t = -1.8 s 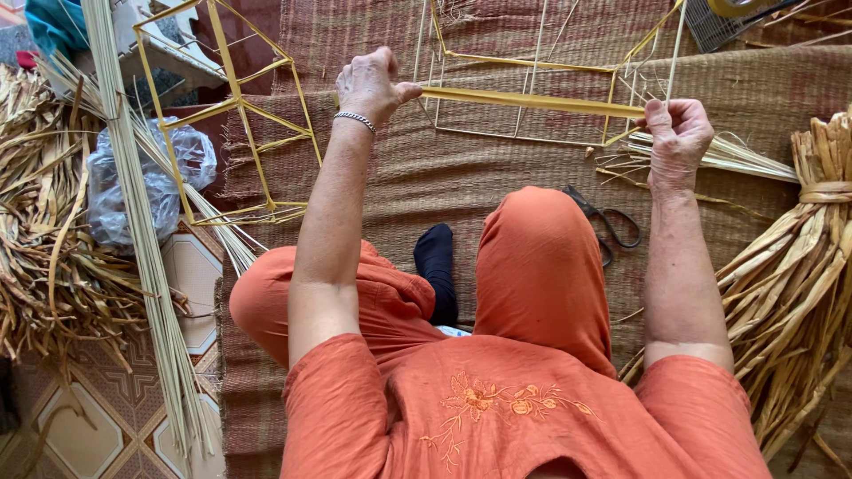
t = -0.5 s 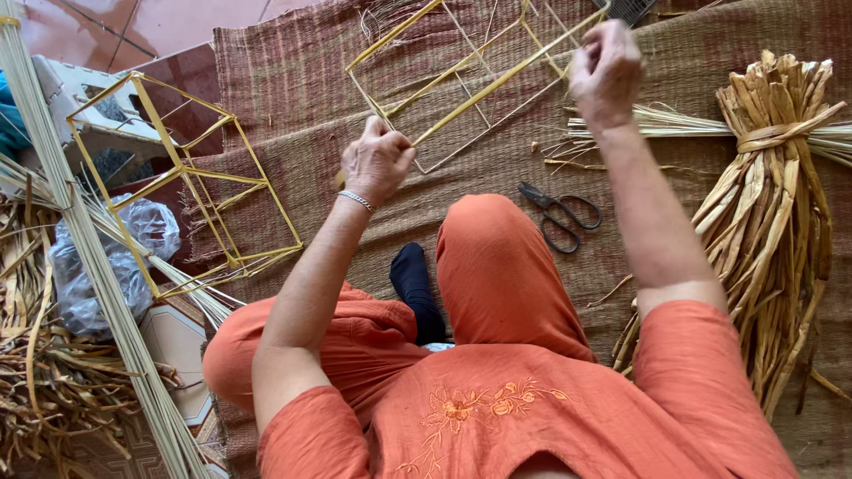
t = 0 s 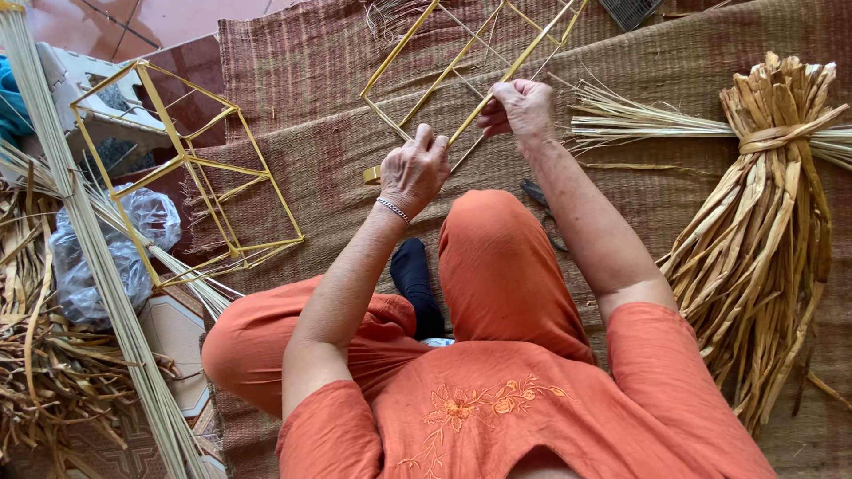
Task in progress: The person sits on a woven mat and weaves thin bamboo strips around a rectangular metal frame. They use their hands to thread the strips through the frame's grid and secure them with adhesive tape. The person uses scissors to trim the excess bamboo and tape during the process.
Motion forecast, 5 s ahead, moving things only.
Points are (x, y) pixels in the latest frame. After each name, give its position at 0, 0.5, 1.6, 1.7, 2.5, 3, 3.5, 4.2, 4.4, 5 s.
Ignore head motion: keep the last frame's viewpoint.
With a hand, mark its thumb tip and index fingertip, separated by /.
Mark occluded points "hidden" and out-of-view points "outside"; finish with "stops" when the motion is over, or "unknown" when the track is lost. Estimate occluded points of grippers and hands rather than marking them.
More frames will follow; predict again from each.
rectangular wire frame with yellow tape: (473, 64) (467, 70) (494, 58) (508, 51) (506, 66) (510, 64) (505, 67) (508, 67) (488, 63) (491, 50)
roll of yellow tape with orange core: (381, 174) (380, 182) (427, 174) (418, 155) (491, 105) (373, 112) (370, 113) (335, 110) (348, 130) (390, 133)
left hand: (444, 157)/(440, 146) (442, 158)/(433, 156) (420, 152)/(425, 182) (389, 140)/(412, 163) (476, 77)/(487, 81) (408, 89)/(379, 89) (408, 93)/(375, 83) (421, 91)/(409, 96) (435, 105)/(431, 100) (453, 121)/(431, 63)
right hand: (493, 85)/(489, 100) (461, 119)/(462, 122) (438, 133)/(446, 136) (443, 93)/(450, 100) (595, 74)/(606, 70) (600, 76)/(617, 64) (602, 80)/(621, 64) (541, 88)/(548, 86) (584, 32)/(588, 49) (459, 109)/(460, 93)

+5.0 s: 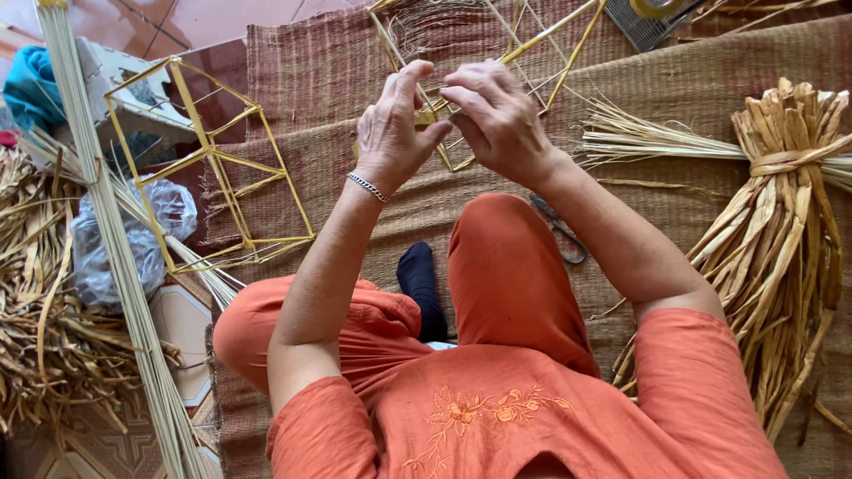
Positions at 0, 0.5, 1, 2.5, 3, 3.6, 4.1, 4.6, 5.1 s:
rectangular wire frame with yellow tape: (486, 60) (492, 64) (495, 61) (487, 88) (485, 87) (474, 91) (477, 95) (486, 92) (486, 89)
roll of yellow tape with orange core: (386, 133) (408, 148) (424, 171) (379, 165) (355, 171) (318, 169) (333, 172) (378, 157) (371, 178)
black metal scissors: (559, 229) (559, 229) (559, 229) (559, 229) (559, 229) (559, 229) (559, 229) (560, 213) (544, 217)
left hand: (448, 125)/(428, 69) (386, 153)/(396, 159) (419, 143)/(421, 170) (380, 141)/(377, 151) (389, 148)/(349, 152) (384, 148)/(377, 144) (400, 151)/(385, 153) (376, 147)/(371, 116) (389, 153)/(381, 148)
right hand: (452, 114)/(454, 99) (437, 114)/(445, 112) (427, 110)/(446, 106) (599, 86)/(614, 80) (596, 85)/(616, 79) (544, 119)/(546, 114) (608, 76)/(610, 79) (562, 235)/(557, 221) (553, 230)/(563, 213)

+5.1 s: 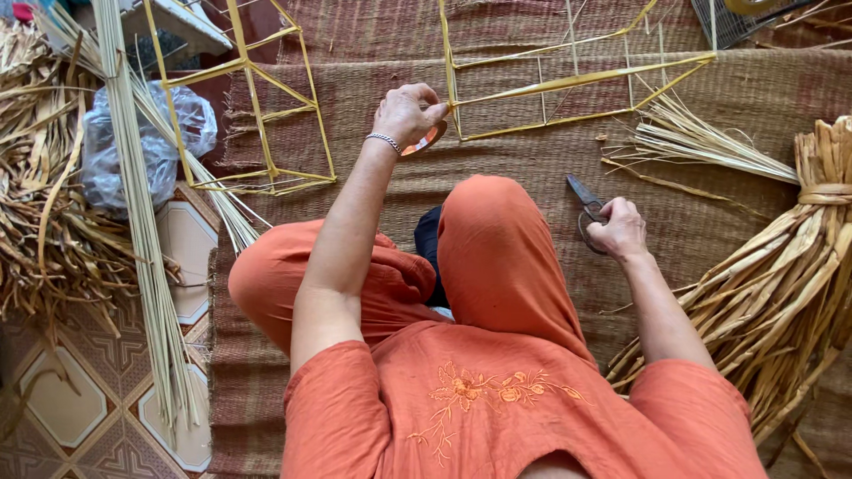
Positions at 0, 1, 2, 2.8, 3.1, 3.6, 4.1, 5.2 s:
rectangular wire frame with yellow tape: (566, 60) (552, 47) (562, 61) (484, 58) (590, 69) (644, 106) (631, 100) (622, 102)
roll of yellow tape with orange core: (419, 133) (420, 131) (508, 132) (382, 87) outside (579, 186) (576, 210) (583, 215)
black metal scissors: (590, 210) (456, 136) (620, 249) (666, 267) stops
left hand: (445, 110)/(436, 103) (436, 108)/(428, 107) (521, 125)/(515, 120) (411, 61)/(407, 72) outside (620, 162)/(610, 160) (617, 192)/(622, 190) (634, 214)/(623, 186)
right hand: (589, 226)/(603, 210) (454, 149)/(454, 135) (617, 228)/(632, 214) (624, 45)/(610, 68) (723, 38)/(693, 67) (712, 162)/(692, 167) (709, 172)/(700, 169) (688, 184)/(694, 192)

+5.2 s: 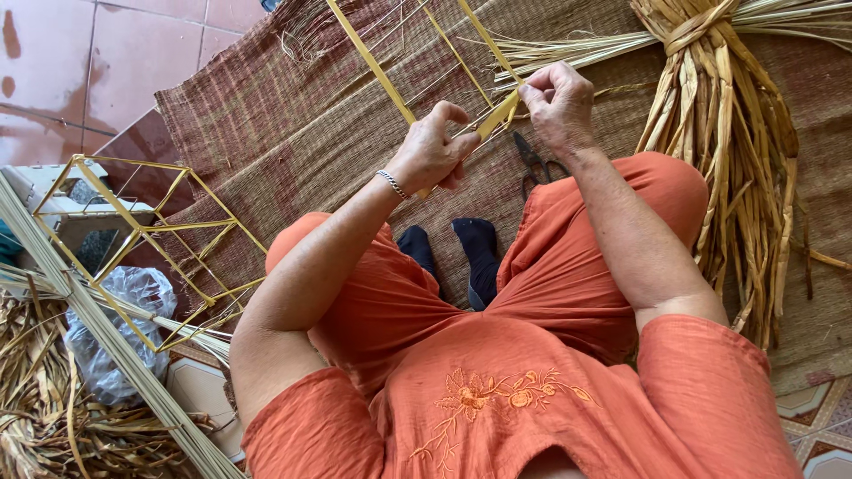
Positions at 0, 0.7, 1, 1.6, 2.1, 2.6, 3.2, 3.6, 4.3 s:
rectangular wire frame with yellow tape: (426, 60) (424, 76) (421, 79) (425, 81) (413, 65) (384, 36) (391, 62) stops
roll of yellow tape with orange core: (446, 162) (384, 172) (364, 179) (347, 164) (345, 144) (370, 134) (356, 168) (364, 166) (377, 157)
black metal scissors: (535, 165) (535, 165) (535, 165) (535, 165) (535, 165) (513, 164) (415, 183) (387, 169) (504, 161)
left hand: (477, 137)/(464, 121) (418, 149)/(404, 156) (402, 156)/(378, 167) (402, 152)/(405, 147) (409, 136)/(400, 135) (400, 135)/(386, 100) (375, 134)/(371, 131) (374, 139)/(373, 140) (396, 148)/(389, 146)
right hand: (523, 85)/(531, 89) (498, 100)/(495, 90) (491, 106)/(491, 93) (495, 114)/(488, 115) (522, 107)/(524, 110) (527, 187)/(542, 163) (435, 199)/(436, 176) (397, 175)/(404, 161) (491, 175)/(509, 158)

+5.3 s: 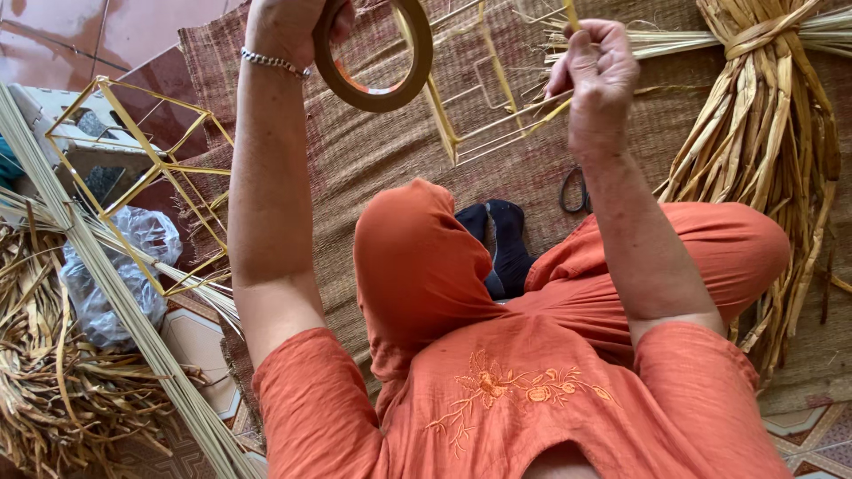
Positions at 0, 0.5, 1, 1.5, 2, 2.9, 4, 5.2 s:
rectangular wire frame with yellow tape: (493, 60) (500, 63) (500, 63) (499, 54) (500, 62) (486, 64) (502, 60) (510, 64)
roll of yellow tape with orange core: (373, 48) (474, 167) (509, 173) (477, 163) (437, 158) (385, 154) (447, 121) (432, 168)
black metal scissors: (576, 184) (576, 184) (576, 184) (576, 184) (576, 184) (576, 184) (583, 172) (502, 185)
left hand: outside (491, 131)/(498, 124) (527, 184)/(529, 146) (509, 162)/(503, 115) (478, 142)/(468, 129) (455, 137)/(449, 131) (480, 135)/(463, 96) (463, 138)/(456, 137)
right hand: (576, 35)/(569, 40) (581, 110)/(572, 110) (553, 150)/(561, 153) (588, 93)/(594, 95) (579, 93)/(591, 101) (564, 99)/(558, 97) (575, 196)/(599, 173) (505, 203)/(483, 169)

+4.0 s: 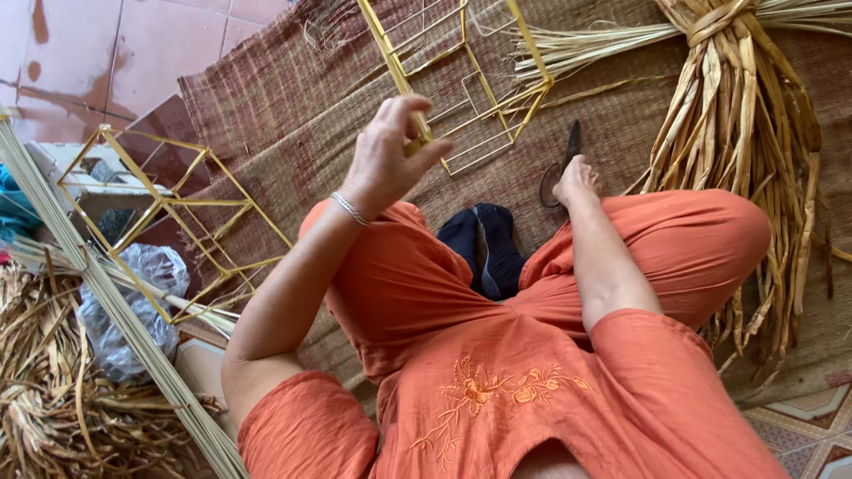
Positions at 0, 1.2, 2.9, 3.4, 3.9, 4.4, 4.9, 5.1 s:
roll of yellow tape with orange core: (410, 133) (403, 180) (356, 52) (394, 100) (464, 150) (468, 187) (446, 178) (449, 178)
black metal scissors: (566, 165) (474, 189) (583, 148) stops
left hand: (444, 143)/(423, 108) (429, 147)/(423, 147) outside/(335, 14) (380, 47)/(388, 46) (477, 145)/(488, 137) (494, 188)/(484, 141) (483, 148)/(469, 136) (471, 146)/(461, 145)
right hand: (561, 190)/(582, 164) (472, 207)/(454, 175) (535, 102)/(527, 108) (531, 86)/(520, 84) (495, 137)/(497, 127) (523, 147)/(529, 151) (531, 116)/(537, 117) (529, 115)/(537, 117)

